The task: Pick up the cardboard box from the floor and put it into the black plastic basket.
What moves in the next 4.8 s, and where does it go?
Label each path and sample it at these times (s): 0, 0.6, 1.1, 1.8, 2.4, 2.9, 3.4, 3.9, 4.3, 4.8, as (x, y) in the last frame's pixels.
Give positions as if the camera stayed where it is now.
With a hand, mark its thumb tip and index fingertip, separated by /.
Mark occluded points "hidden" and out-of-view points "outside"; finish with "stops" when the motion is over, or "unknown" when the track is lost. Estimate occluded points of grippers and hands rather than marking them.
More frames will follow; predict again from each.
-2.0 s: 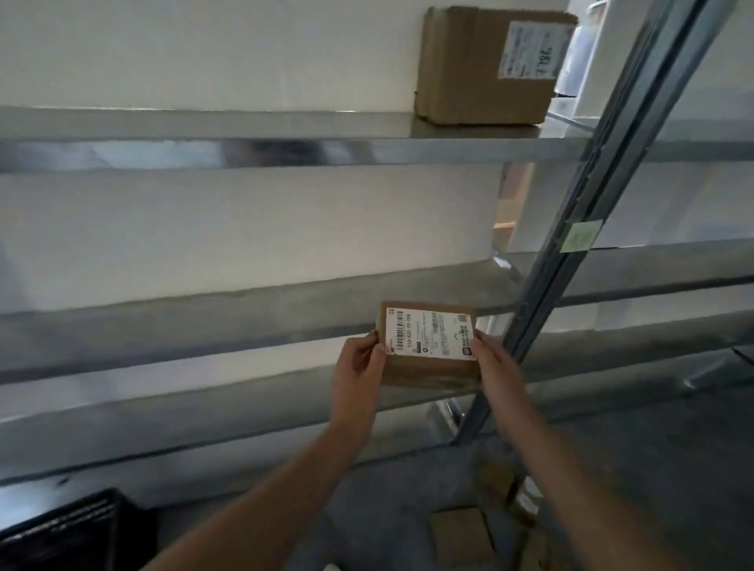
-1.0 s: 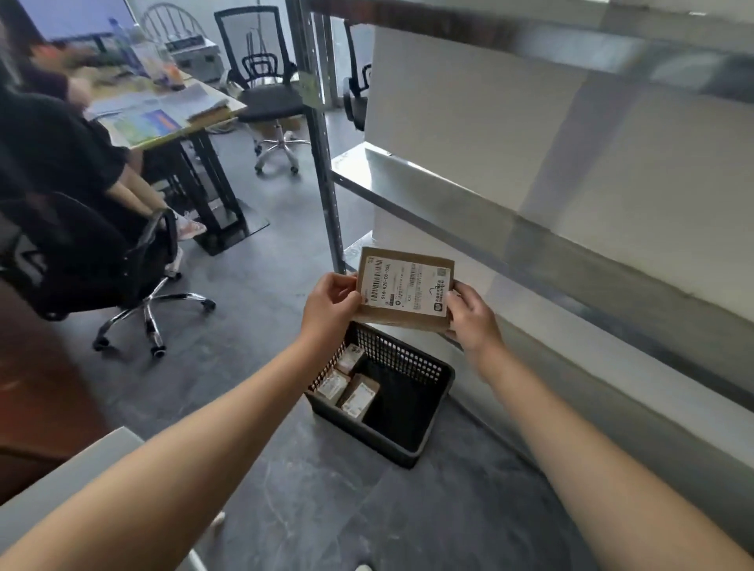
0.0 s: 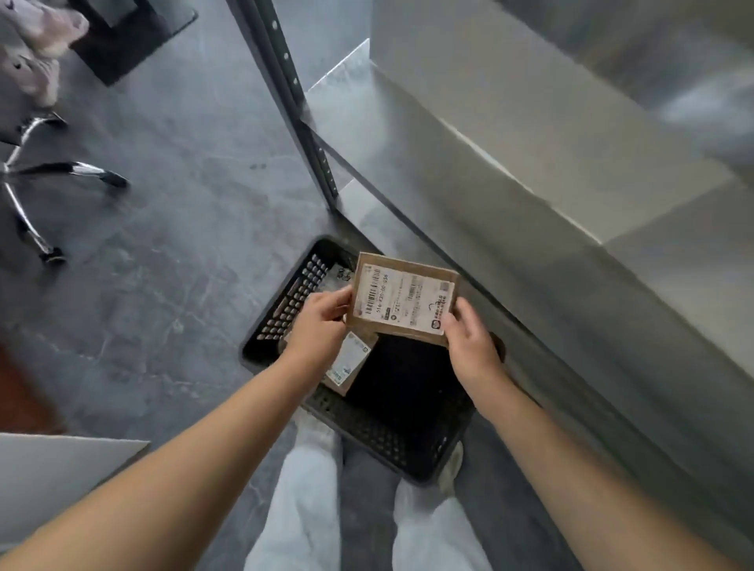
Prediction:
small flat cardboard box with white label: (403, 298) (378, 311) (371, 307) (334, 294) hidden hidden hidden hidden hidden hidden
left hand: (338, 331)/(353, 290) (349, 313)/(353, 295) (344, 317)/(342, 294) (290, 205)/(279, 165) unknown
right hand: (445, 313)/(454, 294) (389, 331)/(411, 325) (387, 323)/(390, 317) (314, 214)/(321, 188) unknown

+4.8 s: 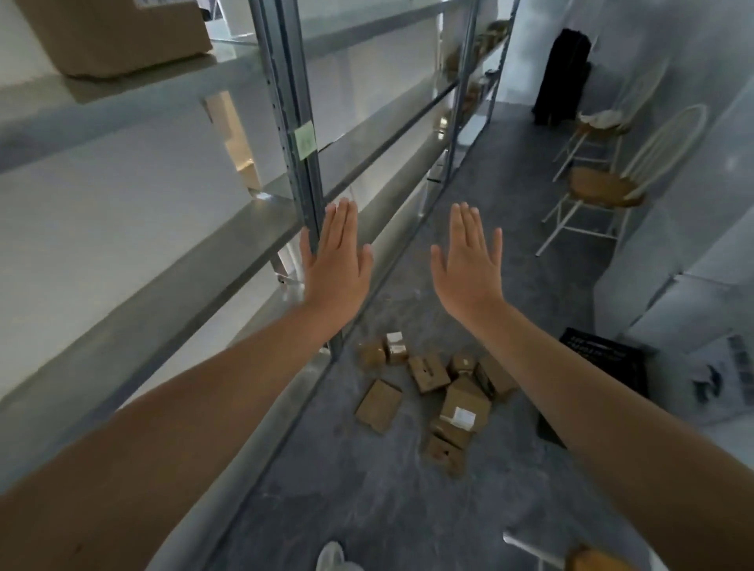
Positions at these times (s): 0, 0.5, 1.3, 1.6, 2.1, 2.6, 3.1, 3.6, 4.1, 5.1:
long cardboard box with blue and purple labels: (465, 409) (465, 409) (465, 409) (465, 409) (471, 391) (463, 276) (438, 204) (329, 247) (46, 564) outside
left hand: (363, 243)/(349, 201) (402, 237)/(398, 210) (456, 329)/(451, 320) (439, 391)/(436, 384) (452, 392)/(453, 378) (441, 264)/(439, 269) (423, 201)/(421, 200) (324, 259)/(315, 254) outside outside
right hand: (439, 244)/(461, 205) (473, 259)/(498, 236) (517, 363)/(528, 356) (491, 411)/(493, 418) (493, 402)/(489, 402) (500, 265)/(492, 263) (485, 192)/(470, 180) (335, 201)/(318, 199) (71, 485)/(48, 512) outside

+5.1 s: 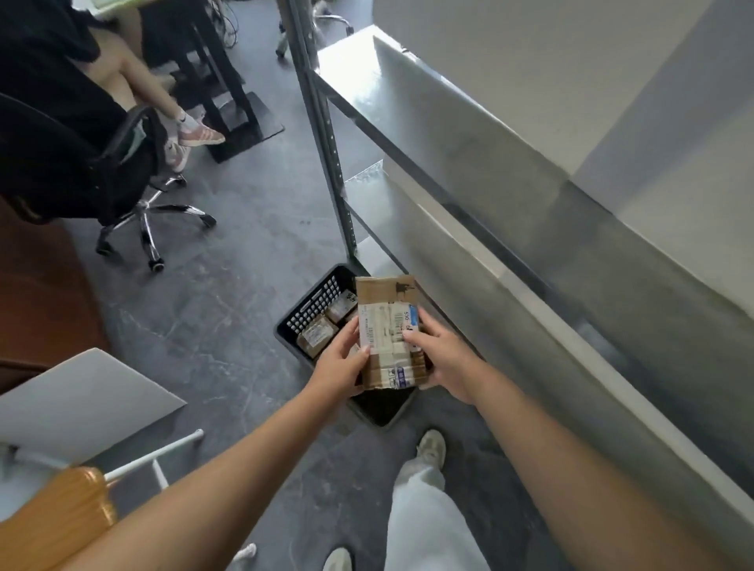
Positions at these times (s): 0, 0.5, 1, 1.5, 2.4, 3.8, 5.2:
long cardboard box with blue and purple labels: (389, 332) (390, 333) (382, 358) (366, 362) (344, 331) hidden hidden
left hand: (370, 348)/(365, 313) (372, 336)/(376, 317) (373, 359)/(375, 345) (358, 372)/(353, 363) (315, 254)/(308, 238) (537, 13)/outside unknown
right hand: (403, 333)/(401, 302) (392, 353)/(407, 334) (388, 371)/(394, 368) (360, 379)/(370, 380) (331, 246)/(331, 238) outside unknown

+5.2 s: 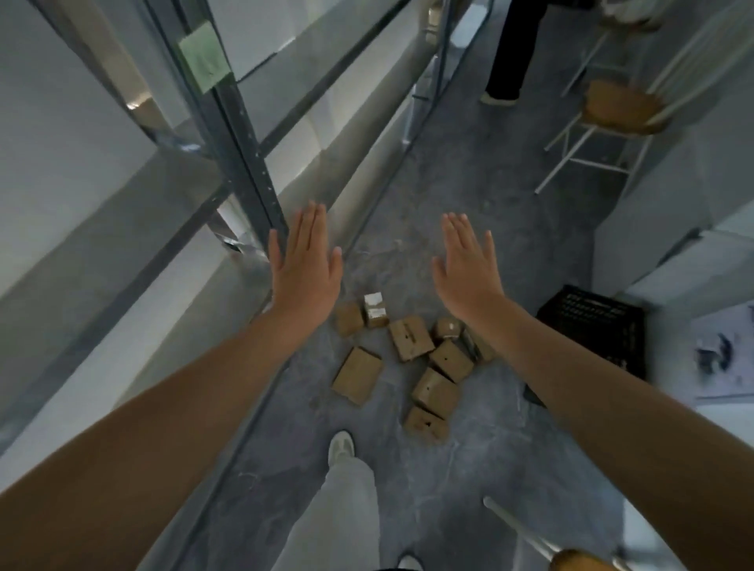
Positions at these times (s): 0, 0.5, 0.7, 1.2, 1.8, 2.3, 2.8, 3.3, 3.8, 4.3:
cardboard box marked 16-3: (435, 392) (435, 392) (435, 392) (439, 394) (429, 324) (361, 181) (221, 288) outside hidden hidden
left hand: (332, 245)/(315, 203) (352, 278)/(349, 258) (380, 339)/(379, 323) (424, 379)/(420, 380) (400, 317)/(406, 315) (304, 164)/(317, 179) (179, 352)/(159, 332) outside unknown
right hand: (438, 254)/(448, 213) (468, 309)/(480, 289) (472, 368)/(485, 355) (457, 405)/(470, 407) (440, 322)/(458, 327) (402, 153)/(407, 163) (249, 218)/(262, 224) outside unknown

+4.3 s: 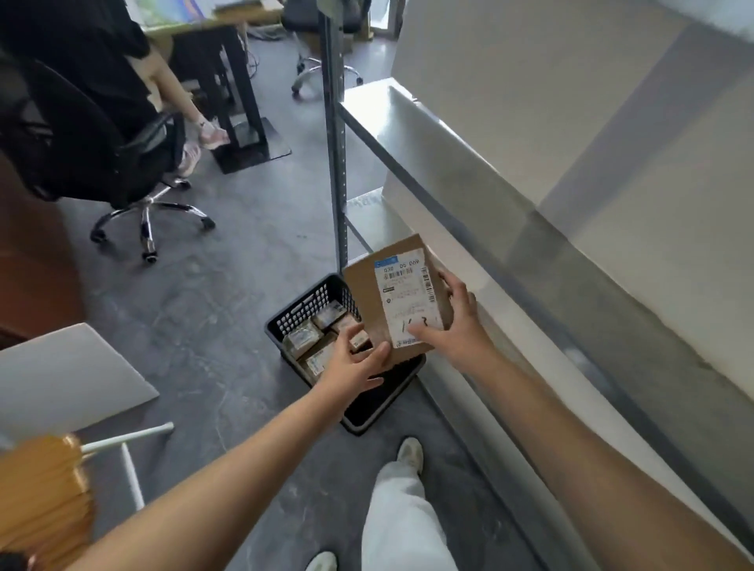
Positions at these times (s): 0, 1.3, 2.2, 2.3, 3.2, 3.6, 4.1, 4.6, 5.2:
cardboard box marked 16-3: (398, 299) (376, 354) (376, 356) (378, 355) (364, 328) hidden hidden hidden hidden
left hand: (391, 346)/(372, 330) (377, 365)/(375, 375) (374, 372)/(368, 374) (374, 370)/(370, 371) (331, 285)/(325, 286) (253, 59)/(219, 21) outside outside unknown
right hand: (411, 329)/(438, 271) (386, 367)/(392, 340) (391, 372)/(391, 348) (393, 379)/(400, 367) (340, 295)/(336, 275) (295, 62)/outside outside outside unknown

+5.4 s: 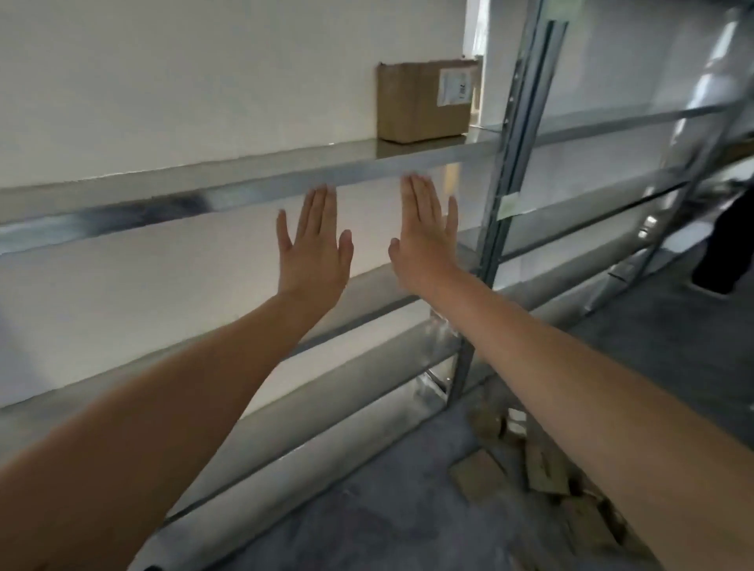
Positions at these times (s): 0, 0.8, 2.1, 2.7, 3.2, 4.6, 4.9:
worn cardboard box marked 786: (586, 524) (586, 524) (586, 524) (594, 528) (613, 529) (548, 251) (395, 258)
left hand: (341, 229)/(325, 187) (552, 267)/(555, 242) (607, 458)/(608, 444) (583, 510)/(585, 508) (604, 501)/(610, 501) (526, 252)/(520, 238) (373, 254)/(373, 264)
right hand: (403, 234)/(413, 170) (614, 292)/(638, 255) (673, 548)/(702, 542) (600, 550)/(606, 560) (633, 554)/(628, 549) (588, 220)/(585, 234) (412, 238)/(420, 234)

